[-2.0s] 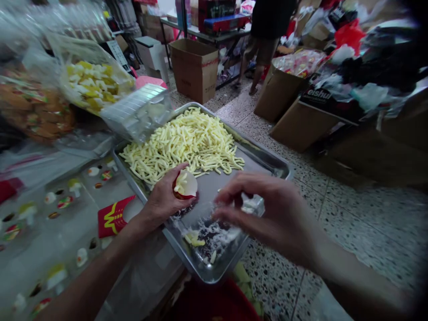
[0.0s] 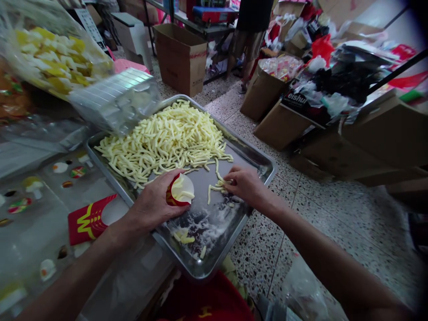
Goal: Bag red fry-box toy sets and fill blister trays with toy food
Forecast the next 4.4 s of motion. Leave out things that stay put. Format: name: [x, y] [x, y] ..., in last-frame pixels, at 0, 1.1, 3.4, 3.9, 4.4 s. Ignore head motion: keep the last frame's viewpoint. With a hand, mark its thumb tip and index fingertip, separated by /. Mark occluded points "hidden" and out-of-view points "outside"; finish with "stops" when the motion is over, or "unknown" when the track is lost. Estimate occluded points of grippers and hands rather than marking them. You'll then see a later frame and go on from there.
small bunch of yellow toy fries: [220, 185] [185, 185] hidden hidden hidden
left hand: [189, 204]/[185, 171] [184, 208]/[181, 183] unknown
right hand: [226, 183]/[223, 184] [187, 182]/[191, 184] unknown

